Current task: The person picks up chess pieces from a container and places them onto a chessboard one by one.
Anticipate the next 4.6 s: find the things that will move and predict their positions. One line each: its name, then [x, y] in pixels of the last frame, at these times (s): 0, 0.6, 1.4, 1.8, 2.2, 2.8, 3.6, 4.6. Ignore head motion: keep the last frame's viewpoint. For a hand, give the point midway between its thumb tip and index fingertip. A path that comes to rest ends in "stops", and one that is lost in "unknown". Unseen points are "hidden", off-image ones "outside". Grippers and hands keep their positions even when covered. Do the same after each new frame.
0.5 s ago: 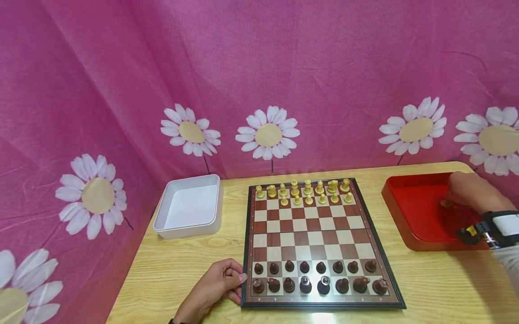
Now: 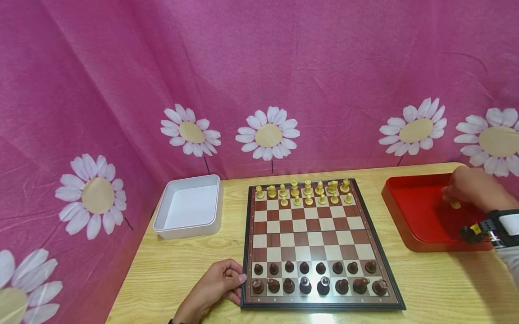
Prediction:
cream chess pawn: hidden [440, 185] [377, 178] [343, 183] [318, 187] [281, 193] [271, 199] [271, 202]

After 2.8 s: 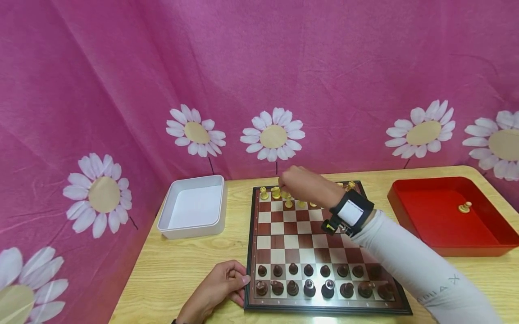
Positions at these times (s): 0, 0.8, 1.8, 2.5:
cream chess pawn: [285, 194] [275, 200] stops
right hand: [287, 192] [277, 196] [277, 197] [303, 189]

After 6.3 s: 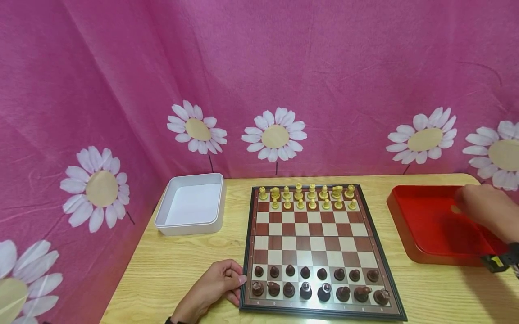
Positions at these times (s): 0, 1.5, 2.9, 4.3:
cream chess pawn: [457, 209] [427, 200] [311, 183] [263, 203]
right hand: [454, 206] [424, 198] [310, 181] [267, 197]

